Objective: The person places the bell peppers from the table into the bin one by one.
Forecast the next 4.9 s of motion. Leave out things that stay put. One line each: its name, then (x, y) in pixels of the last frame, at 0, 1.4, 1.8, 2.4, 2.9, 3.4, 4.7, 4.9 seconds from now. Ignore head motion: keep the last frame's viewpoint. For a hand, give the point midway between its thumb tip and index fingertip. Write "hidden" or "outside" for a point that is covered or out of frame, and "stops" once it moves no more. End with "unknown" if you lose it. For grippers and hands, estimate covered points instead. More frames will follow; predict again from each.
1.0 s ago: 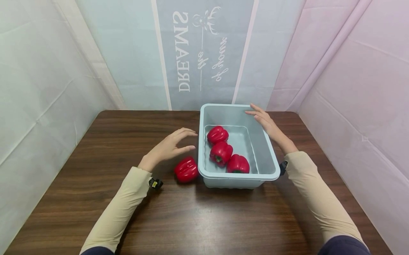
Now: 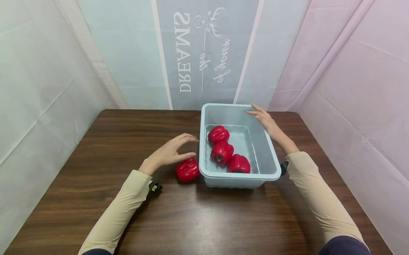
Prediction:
left hand: (198, 149) (198, 160) (198, 162) (199, 162) (199, 164) (201, 167) (201, 171) (201, 172)

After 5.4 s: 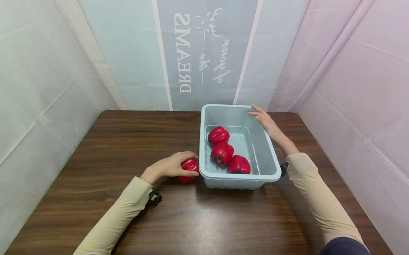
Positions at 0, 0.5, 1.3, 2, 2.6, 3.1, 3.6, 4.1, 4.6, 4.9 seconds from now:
red bell pepper: (189, 169) (187, 167) (186, 164) (186, 162) (185, 160) (184, 157) (183, 154) (183, 152) stops
left hand: (200, 169) (197, 168) (196, 163) (195, 160) (194, 158) (193, 156) (193, 153) (191, 151) stops

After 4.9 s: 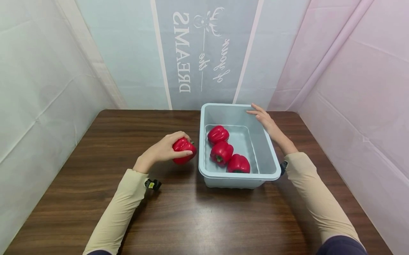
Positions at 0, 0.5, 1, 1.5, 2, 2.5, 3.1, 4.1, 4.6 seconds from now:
red bell pepper: (183, 150) (184, 149) (184, 150) (183, 151) (184, 151) (184, 150) (184, 148) (184, 142) (185, 142)

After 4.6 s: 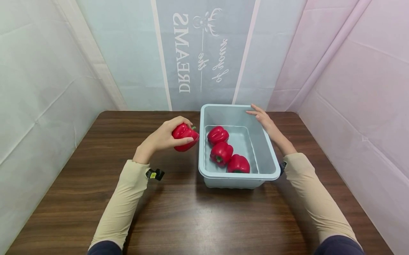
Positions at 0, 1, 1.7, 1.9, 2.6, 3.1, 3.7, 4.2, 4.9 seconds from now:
red bell pepper: (185, 137) (188, 138) (188, 133) (189, 133) (194, 135) (197, 134) (199, 132) (199, 128) (202, 119)
left hand: (193, 135) (197, 135) (196, 131) (197, 131) (203, 133) (204, 132) (208, 131) (209, 126) (212, 117)

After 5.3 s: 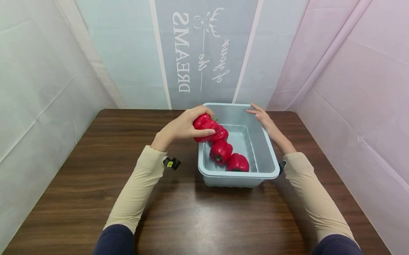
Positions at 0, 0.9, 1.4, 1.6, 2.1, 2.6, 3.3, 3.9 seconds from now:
red bell pepper: (205, 127) (211, 137) (215, 137) (216, 138) (218, 137) (219, 137) (220, 139) (222, 144)
left hand: (216, 127) (222, 135) (225, 136) (226, 136) (227, 136) (228, 137) (230, 139) (232, 144)

